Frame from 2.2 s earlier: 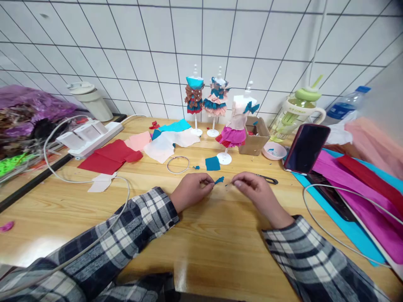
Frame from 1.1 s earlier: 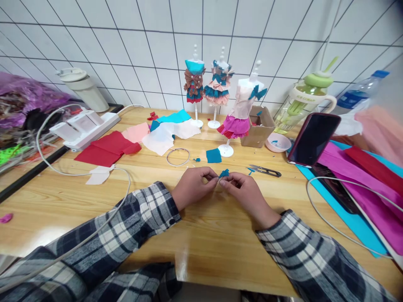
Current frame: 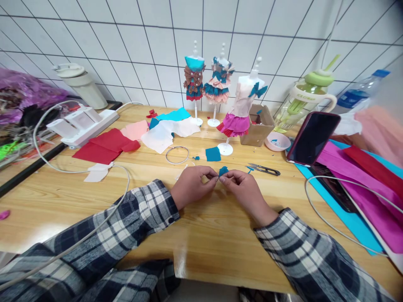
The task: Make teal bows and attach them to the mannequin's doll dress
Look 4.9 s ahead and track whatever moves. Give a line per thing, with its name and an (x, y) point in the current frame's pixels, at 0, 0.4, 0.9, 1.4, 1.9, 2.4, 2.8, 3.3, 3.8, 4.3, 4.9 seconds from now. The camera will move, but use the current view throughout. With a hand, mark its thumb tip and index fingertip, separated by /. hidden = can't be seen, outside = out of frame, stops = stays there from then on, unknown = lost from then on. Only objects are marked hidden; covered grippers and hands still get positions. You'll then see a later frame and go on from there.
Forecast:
small teal fabric bow piece: (223, 171) (226, 176) (225, 170) (227, 175) (223, 170) (222, 169) (224, 204) (224, 187) (224, 171) (226, 206) (225, 200)
left hand: (216, 179)/(218, 180) (218, 179)/(222, 179) (220, 179)/(221, 174) (221, 181)/(222, 180) (216, 174)/(217, 175) (216, 172)/(216, 172) (215, 196)/(220, 199) (215, 190)/(210, 193) (220, 177)/(219, 181) (215, 201)/(221, 205) (219, 198)/(218, 199)
right hand: (220, 178)/(220, 181) (220, 181)/(224, 186) (223, 177)/(225, 180) (221, 180)/(229, 186) (221, 180)/(222, 177) (223, 178)/(223, 180) (225, 191)/(221, 194) (222, 190)/(224, 191) (226, 180)/(226, 182) (224, 199)/(221, 202) (226, 193)/(224, 197)

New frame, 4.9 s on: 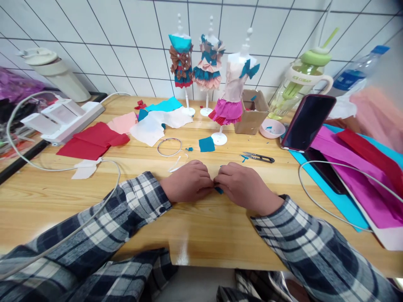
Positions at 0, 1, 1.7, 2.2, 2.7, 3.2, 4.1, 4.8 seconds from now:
small teal fabric bow piece: (219, 190) (216, 178) (221, 177) (219, 174) (208, 168) (216, 179) (203, 170) (214, 170)
left hand: (213, 188)/(212, 189) (209, 177)/(210, 178) (213, 179)/(213, 181) (211, 175)/(211, 177) (211, 174)/(208, 169) (209, 175)/(211, 175) (210, 172)/(208, 174) (210, 171)/(208, 173)
right hand: (220, 182)/(219, 187) (216, 176)/(213, 172) (217, 180)/(214, 179) (217, 181)/(215, 172) (219, 172)/(219, 169) (216, 175)/(213, 172) (221, 176)/(211, 174) (219, 180)/(212, 166)

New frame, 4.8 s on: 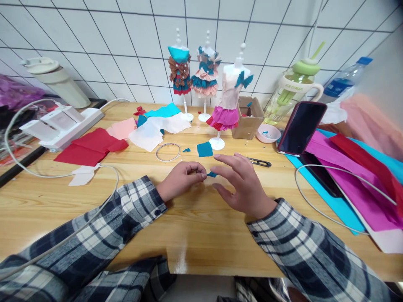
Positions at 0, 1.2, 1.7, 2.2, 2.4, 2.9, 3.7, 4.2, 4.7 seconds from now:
small teal fabric bow piece: (212, 174) (206, 180) (217, 178) (209, 178) (211, 176) (207, 173) (205, 173) (207, 166) (211, 173)
black thread snips: (258, 162) (258, 162) (258, 162) (258, 162) (258, 162) (258, 162) (257, 161) (214, 174) (214, 177)
left hand: (208, 176)/(206, 178) (206, 181)/(207, 180) (213, 178)/(212, 182) (210, 180)/(208, 180) (209, 177)/(207, 179) (210, 181)/(212, 165) (208, 173)/(205, 175) (206, 169)/(205, 171) (209, 175)/(208, 177)
right hand: (217, 184)/(209, 171) (214, 180)/(213, 179) (216, 180)/(214, 180) (215, 177)/(216, 177) (213, 179)/(211, 170) (218, 175)/(217, 174) (259, 162)/(260, 163) (214, 178)/(215, 184) (214, 179)/(215, 183)

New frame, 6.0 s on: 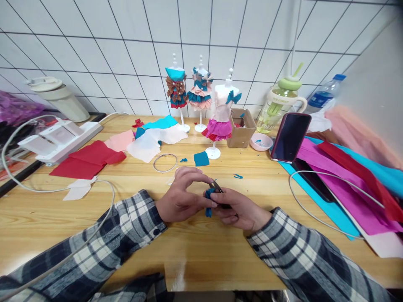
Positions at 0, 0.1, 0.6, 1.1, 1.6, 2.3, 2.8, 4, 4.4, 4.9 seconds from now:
small teal fabric bow piece: (210, 194) (211, 194) (214, 184) (209, 181) (209, 181) (208, 181) (210, 183) (207, 179) (208, 190) (206, 190)
black thread snips: (219, 192) (221, 191) (224, 183) (232, 177) (210, 187) (209, 188) (208, 189) (223, 175) stops
left hand: (208, 204)/(214, 207) (206, 205)/(214, 211) (212, 193)/(209, 192) (208, 185)/(207, 191) (207, 184)/(207, 192) (207, 184)/(207, 192) (208, 187)/(208, 194) (206, 188)/(211, 180) (207, 196)/(217, 190) (208, 195)/(210, 186)
right hand: (211, 196)/(212, 200) (210, 197)/(213, 198) (210, 187)/(213, 184) (220, 178)/(219, 179) (212, 188)/(211, 196) (212, 189)/(210, 197) (211, 189)/(210, 198) (235, 172)/(232, 167) (213, 189)/(212, 187) (214, 188)/(213, 190)

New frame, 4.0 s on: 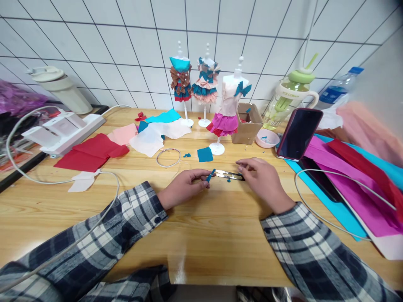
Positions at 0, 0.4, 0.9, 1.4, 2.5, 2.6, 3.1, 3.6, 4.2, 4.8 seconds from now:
small teal fabric bow piece: (210, 175) (212, 186) (210, 185) (212, 180) (211, 180) (211, 179) (212, 180) (215, 176) (216, 178) (216, 175)
left hand: (209, 184)/(215, 176) (210, 192)/(221, 187) (211, 191)/(214, 182) (208, 182)/(209, 183) (206, 183)/(207, 183) (206, 182)/(207, 183) (207, 182)/(208, 182) (212, 180)/(212, 181) (216, 183)/(216, 183) (214, 178)/(214, 181)
right hand: (240, 169)/(236, 164) (217, 185)/(216, 183) (217, 184)/(216, 186) (239, 168)/(236, 162) (245, 169)/(242, 168) (245, 169)/(243, 169) (242, 173)/(239, 174) (216, 184)/(214, 185) (217, 180)/(217, 183) (219, 178)/(219, 177)

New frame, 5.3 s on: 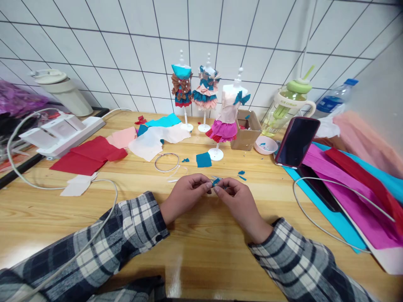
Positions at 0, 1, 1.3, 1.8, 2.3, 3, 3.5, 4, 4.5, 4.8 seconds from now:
small teal fabric bow piece: (215, 181) (217, 185) (216, 184) (216, 185) (217, 187) (219, 188) (217, 193) (217, 194) (217, 189) (215, 190)
left hand: (214, 185)/(212, 190) (215, 190)/(214, 193) (214, 189)/(213, 192) (213, 189)/(212, 193) (214, 189)/(213, 197) (215, 192)/(212, 200) (215, 195)/(210, 205) (214, 194)/(208, 203) (214, 192)/(210, 197) (213, 191)/(212, 191)
right hand: (215, 188)/(216, 190) (216, 188)/(216, 182) (215, 190)/(215, 188) (214, 190)/(215, 189) (215, 191)/(216, 191) (215, 192)/(216, 187) (214, 196)/(213, 192) (213, 200)/(213, 192) (215, 192)/(216, 192) (213, 194)/(215, 195)

